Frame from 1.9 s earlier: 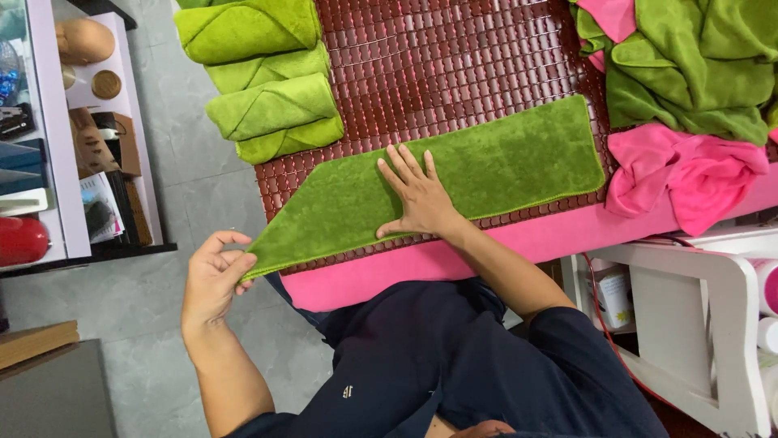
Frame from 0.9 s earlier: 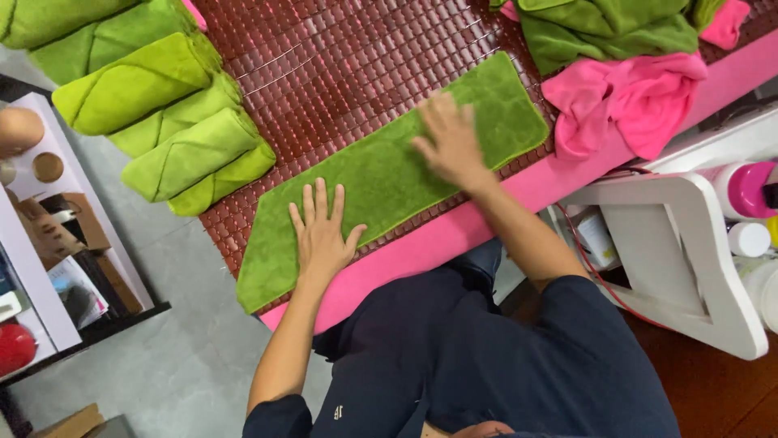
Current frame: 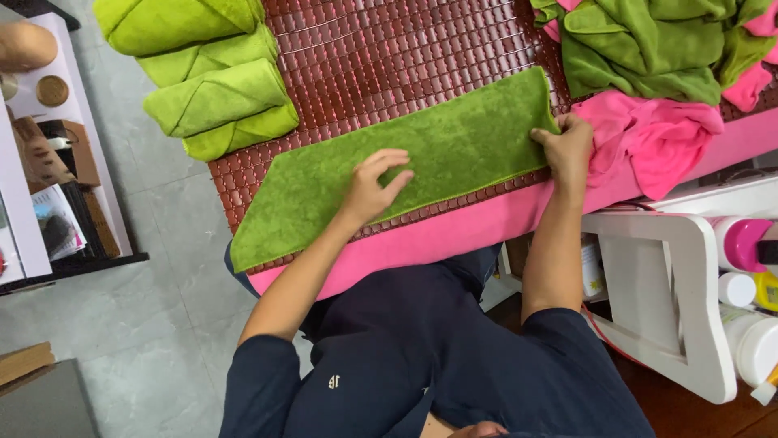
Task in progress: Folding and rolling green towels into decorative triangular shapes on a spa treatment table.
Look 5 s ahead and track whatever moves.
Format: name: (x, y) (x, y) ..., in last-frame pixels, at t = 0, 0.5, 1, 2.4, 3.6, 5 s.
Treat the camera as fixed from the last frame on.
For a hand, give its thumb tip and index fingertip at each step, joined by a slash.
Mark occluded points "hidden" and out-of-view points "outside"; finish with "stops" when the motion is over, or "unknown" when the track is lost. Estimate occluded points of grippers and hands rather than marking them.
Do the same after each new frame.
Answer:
green towel: (401, 164) (370, 177) (366, 181) (355, 181) (384, 177) (446, 102)
left hand: (412, 175)/(409, 160) (406, 128)/(389, 106) (406, 135)/(408, 116) (431, 209)/(408, 135) (294, 162)/(292, 155) (411, 200)/(417, 185)
right hand: (531, 128)/(548, 122) (426, 181)/(420, 176) (413, 190)/(418, 187) (418, 175)/(439, 114) (478, 144)/(485, 118) (483, 191)/(480, 187)

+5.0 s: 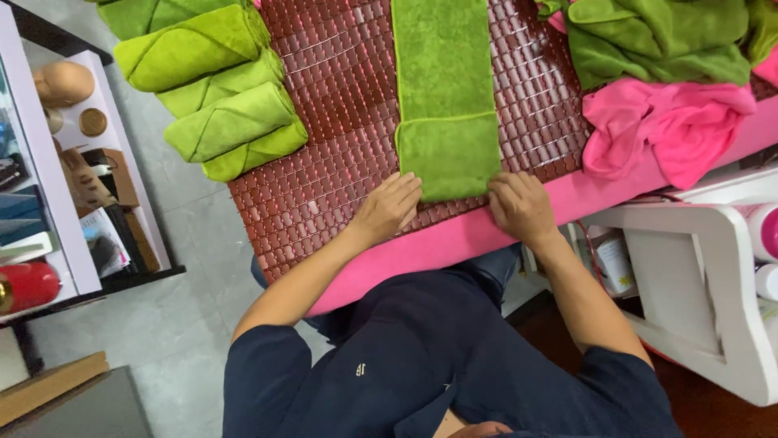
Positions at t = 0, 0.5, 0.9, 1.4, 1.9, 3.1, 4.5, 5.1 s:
green towel: (446, 103) (444, 115) (443, 123) (445, 119) (447, 124) (443, 134) (428, 140) (416, 140)
left hand: (418, 203)/(424, 188) (409, 208)/(414, 198) (406, 186)/(406, 180) (416, 194)/(421, 192) (412, 194)/(420, 184) (415, 208)/(418, 183) (409, 208)/(412, 181) (403, 199)/(401, 168)
right hand: (490, 190)/(486, 186) (484, 198)/(483, 195) (487, 178)/(488, 165) (481, 184)/(475, 186) (475, 185)/(472, 178) (435, 184)/(444, 182) (431, 191)/(431, 174) (404, 177)/(419, 167)

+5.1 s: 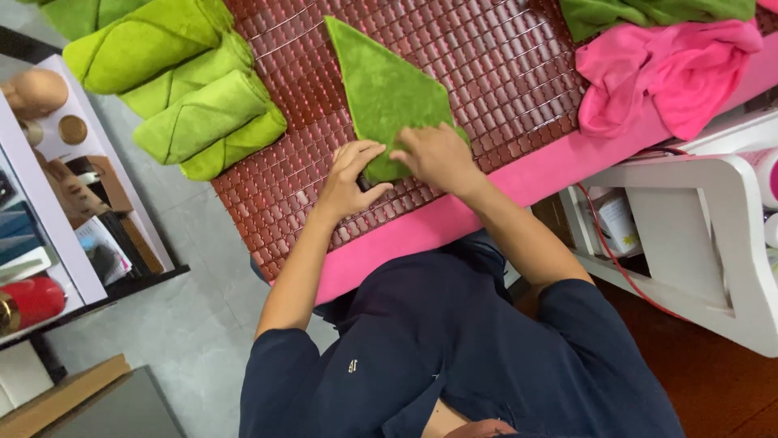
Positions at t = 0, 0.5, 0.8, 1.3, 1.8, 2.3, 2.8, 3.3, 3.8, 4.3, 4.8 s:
green towel: (399, 116) (393, 130) (388, 124) (379, 108) (373, 81) (371, 179) (373, 169) (374, 176) (366, 179) (354, 179) (352, 178)
left hand: (391, 180)/(385, 147) (387, 191)/(378, 162) (374, 165)/(371, 139) (371, 140)/(360, 107) (355, 104)/(344, 117) (377, 178)/(395, 122) (381, 166)/(391, 131) (389, 163)/(391, 152) (387, 164)/(391, 160) (387, 156)/(387, 157) (377, 181)/(372, 129)
right hand: (389, 157)/(405, 144) (405, 188)/(402, 162) (383, 167)/(384, 141) (367, 127)/(377, 106) (369, 117)/(377, 80) (402, 161)/(401, 102) (407, 188)/(397, 167) (401, 173)/(394, 174) (404, 162)/(394, 162) (393, 156)/(389, 153) (382, 152)/(386, 149)

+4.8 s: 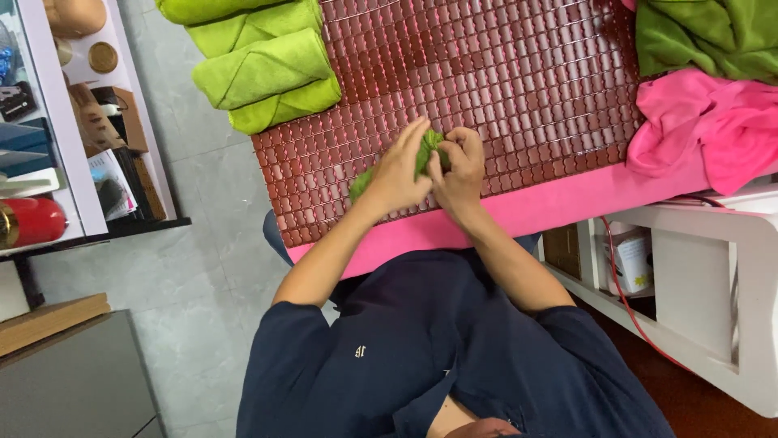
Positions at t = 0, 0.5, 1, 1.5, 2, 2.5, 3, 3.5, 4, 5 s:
green towel: (399, 168) (397, 171) (399, 168) (429, 151) (454, 155) (463, 164) (459, 125) (457, 155) (457, 153) (463, 157)
left hand: (421, 176)/(430, 123) (421, 160)/(411, 125) (419, 161)/(408, 121) (441, 153)/(402, 112) (452, 148)/(440, 130) (439, 185)/(443, 138) (456, 82)/(430, 48) (451, 165)/(445, 125) (454, 165)/(447, 130) (438, 174)/(439, 159)
right hand: (434, 149)/(439, 146) (424, 146)/(429, 154) (421, 144)/(436, 148) (436, 194)/(447, 136) (460, 136)/(464, 126) (480, 179)/(479, 139) (459, 77)/(487, 42) (460, 170)/(474, 133) (464, 161)/(481, 125) (491, 145)/(522, 120)

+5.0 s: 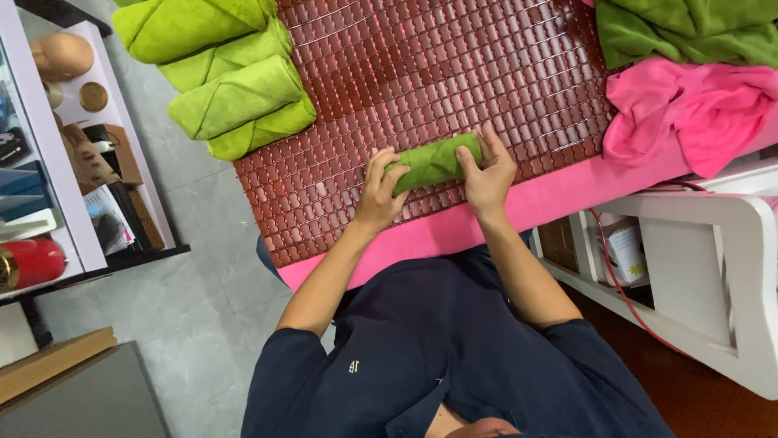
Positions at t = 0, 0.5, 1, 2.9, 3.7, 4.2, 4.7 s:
green towel: (435, 163) (424, 155) (416, 134) outside outside stops
green towel: hidden hidden hidden hidden hidden (623, 12) (448, 98)
left hand: (415, 182)/(411, 168) (408, 171)/(393, 138) (412, 118)/(395, 100) outside (404, 200)/(398, 181) (475, 198)/(440, 130) (365, 132)/(364, 151)
right hand: (459, 149)/(486, 123) (457, 151)/(471, 125) (422, 103)/(430, 87) (460, 115)/(449, 113) unknown

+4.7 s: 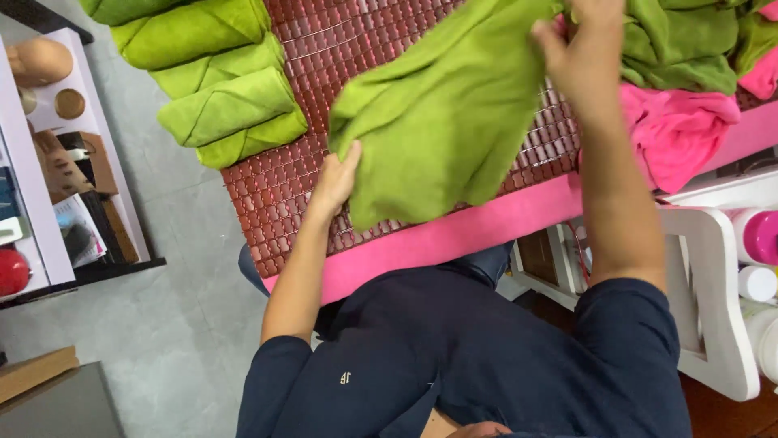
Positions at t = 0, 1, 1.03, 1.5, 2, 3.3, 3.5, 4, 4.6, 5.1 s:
green towel: (440, 116) (431, 177) (439, 195) (420, 98) hidden hidden (419, 16) (425, 88) (423, 92) (415, 88)
left hand: (359, 146)/(358, 164) (381, 302)/(388, 288) (376, 328)/(390, 315) (330, 122)/(360, 135) (313, 30)/(332, 8) (320, 27)/(342, 25) (324, 61)/(340, 62) (348, 196)/(359, 188) (346, 62)/(328, 65) (327, 27)/(323, 27)
right hand: (525, 45)/(537, 24) (567, 255)/(559, 251) (577, 281)/(566, 281) unknown

